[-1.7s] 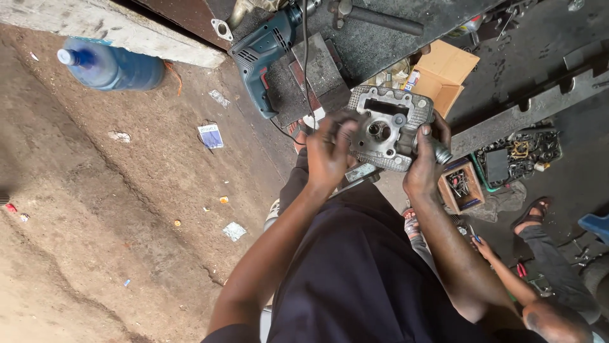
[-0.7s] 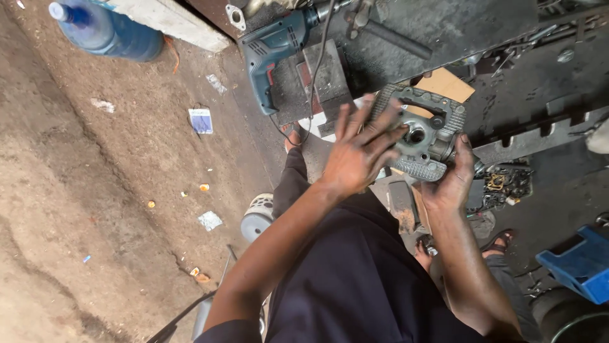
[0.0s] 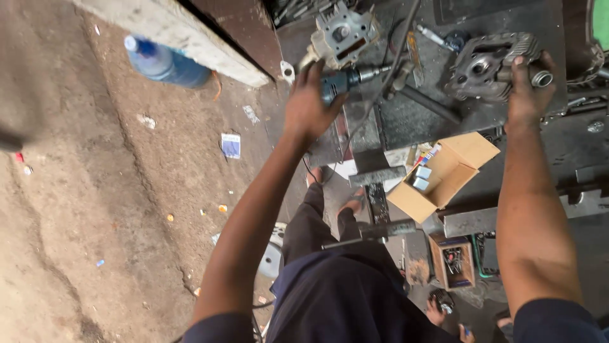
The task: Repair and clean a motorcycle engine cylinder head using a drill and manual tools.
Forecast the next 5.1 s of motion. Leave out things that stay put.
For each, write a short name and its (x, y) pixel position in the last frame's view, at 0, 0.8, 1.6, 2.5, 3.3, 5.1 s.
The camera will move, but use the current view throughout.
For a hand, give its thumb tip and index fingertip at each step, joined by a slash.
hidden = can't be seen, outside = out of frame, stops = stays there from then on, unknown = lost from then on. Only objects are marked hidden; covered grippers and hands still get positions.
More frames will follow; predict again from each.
silver cylinder head with intake pipe: (343, 35) (321, 48) (411, 229) (389, 210) (384, 208) (375, 200)
metal vise handle rod: (344, 243) (344, 243) (344, 243) (344, 243) (346, 236) (384, 209)
left hand: (344, 96)/(317, 57) (334, 86)/(301, 25) (373, 256)/(403, 263) (368, 208)/(361, 184) (356, 203)/(349, 186) (348, 192)/(351, 182)
right hand: (523, 61)/(547, 54) (478, 214)/(486, 210) (468, 179)/(463, 172) (397, 227)/(397, 219) (341, 249)/(338, 238) (395, 213)/(392, 208)

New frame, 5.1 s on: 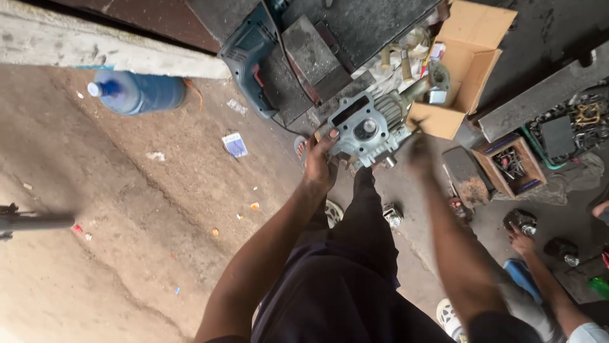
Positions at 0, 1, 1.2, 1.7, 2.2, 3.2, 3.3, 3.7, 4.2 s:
silver cylinder head with intake pipe: (365, 129) (357, 125) (369, 132) (376, 125) (372, 119) (378, 112) (384, 115) (377, 114) (376, 113)
metal vise handle rod: (403, 142) (409, 129) (423, 127) hidden hidden hidden hidden hidden hidden
small engine valve: hidden hidden hidden hidden (382, 124) outside stops
left hand: (334, 132)/(337, 122) (331, 126)/(338, 117) (344, 133)/(347, 120) (351, 136)/(345, 131) (352, 130)/(336, 121) (353, 130)/(335, 118) (356, 128)/(334, 119) (391, 162)/(379, 124) (385, 158)/(378, 121)
right hand: (416, 141)/(411, 137) (403, 128)/(413, 118) (417, 110)/(422, 117) (383, 153)/(388, 146) (370, 139)/(383, 123) (510, 83)/(505, 78) (497, 98)/(492, 94) (396, 95)/(397, 81) (395, 93)/(395, 84)

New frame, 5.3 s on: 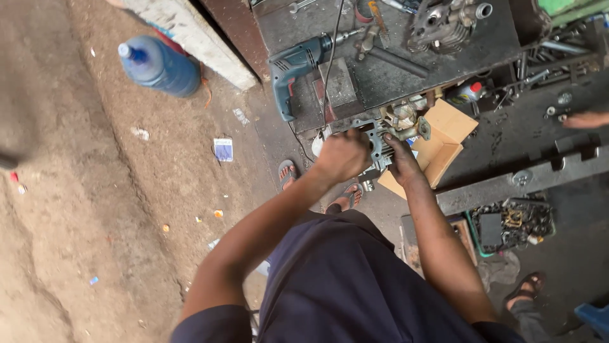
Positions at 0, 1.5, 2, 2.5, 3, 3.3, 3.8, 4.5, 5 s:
silver cylinder head with intake pipe: (373, 146) (329, 151) stops
teal corded electric drill: (297, 60) (297, 60) (297, 60) (257, 67) (252, 59) (230, 86) (250, 170) (270, 179) (277, 177)
small engine valve: hidden (271, 32) hidden hidden hidden (310, 41) stops
left hand: (363, 154)/(355, 146) (264, 35)/(268, 33) (259, 49)/(258, 52) (254, 53)/(240, 38) (253, 83)/(239, 43) (241, 107)/(212, 65) (209, 189)/(212, 174) (265, 200)/(259, 175) (269, 196)/(260, 170)
right hand: (387, 136)/(381, 132) (328, 185)/(332, 182) (317, 176)/(317, 172) (324, 184)/(324, 179) (328, 179)/(329, 173) (291, 158)/(302, 140) (298, 144)/(281, 145) (299, 148)/(281, 156) (304, 147)/(285, 155)

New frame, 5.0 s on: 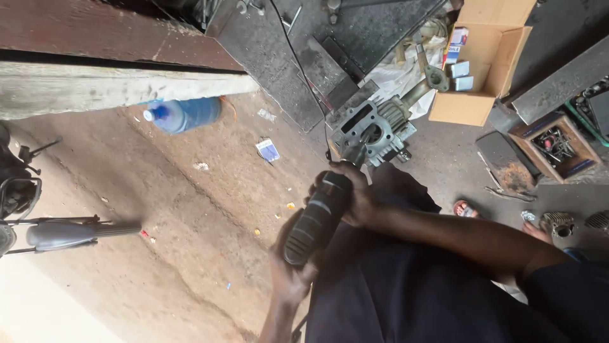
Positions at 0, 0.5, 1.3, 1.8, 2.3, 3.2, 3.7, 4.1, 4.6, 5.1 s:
left hand: (318, 253)/(300, 214) (320, 252)/(301, 211) (322, 252)/(306, 210) (312, 261)/(292, 225) (320, 262)/(300, 224) (322, 267)/(302, 223) (323, 266)/(304, 223) (322, 264)/(304, 220) (316, 260)/(301, 220) (315, 259)/(300, 221)
right hand: (332, 167)/(317, 183) (333, 165)/(317, 182) (346, 166)/(324, 176) (323, 177)/(311, 185) (327, 175)/(312, 189) (332, 175)/(309, 196) (334, 174)/(313, 196) (333, 171)/(315, 193) (331, 168)/(316, 192) (326, 171)/(313, 182)

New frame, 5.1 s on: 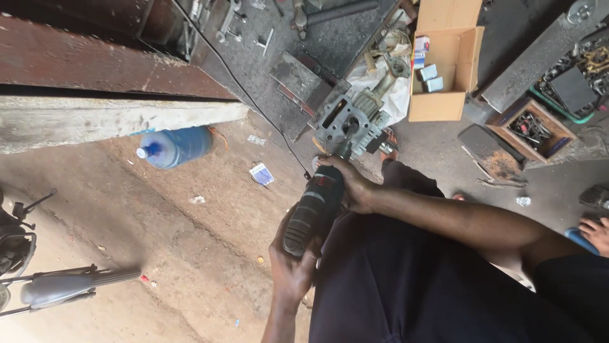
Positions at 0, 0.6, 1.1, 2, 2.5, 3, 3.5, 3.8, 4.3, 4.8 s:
teal corded electric drill: (314, 210) (317, 206) (320, 206) (348, 205) (369, 94) (295, 193) (335, 194) (345, 176) (276, 163) (289, 156)
left hand: (317, 237)/(301, 206) (321, 231)/(300, 202) (326, 234)/(301, 201) (363, 237)/(330, 184) (382, 111)/(356, 91) (294, 214)/(289, 199) (332, 227)/(328, 191) (346, 197)/(346, 159) (271, 172)/(265, 174) (312, 165)/(307, 144)
right hand: (323, 157)/(312, 171) (326, 153)/(316, 165) (327, 151)/(316, 164) (354, 150)/(328, 169) (386, 129)/(351, 152) (368, 145)/(358, 154) (371, 151)/(363, 155) (378, 146)/(373, 150) (340, 154)/(338, 121) (305, 162)/(291, 142)

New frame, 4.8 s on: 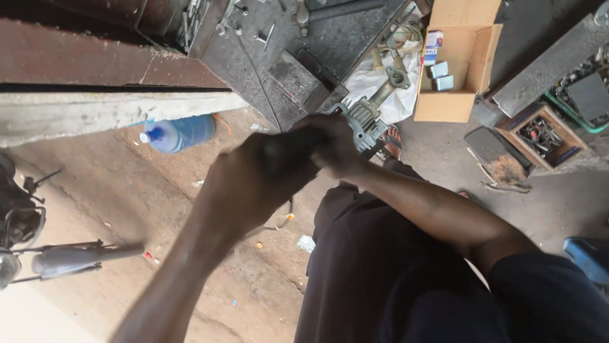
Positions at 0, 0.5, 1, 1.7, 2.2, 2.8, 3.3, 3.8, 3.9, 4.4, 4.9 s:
teal corded electric drill: (290, 154) (346, 193) (361, 85) (326, 237) (335, 222) (331, 222) (331, 221) (332, 221) (331, 222) (329, 230) (338, 225)
left hand: (315, 168)/(310, 144) (346, 227)/(330, 212) (364, 128)/(356, 100) (336, 272)/(306, 220) (351, 251)/(316, 210) (347, 250)/(312, 210) (346, 251)/(310, 209) (345, 250)/(311, 208) (346, 250)/(311, 209) (345, 258)/(307, 218) (352, 250)/(317, 210)
right hand: (308, 161)/(294, 136) (343, 183)/(342, 157) (344, 125)/(316, 120) (343, 260)/(312, 214) (350, 242)/(319, 203) (342, 237)/(316, 201) (342, 238)/(317, 201) (342, 235)/(316, 201) (341, 237)/(316, 201) (340, 246)/(315, 207) (350, 240)/(323, 203)

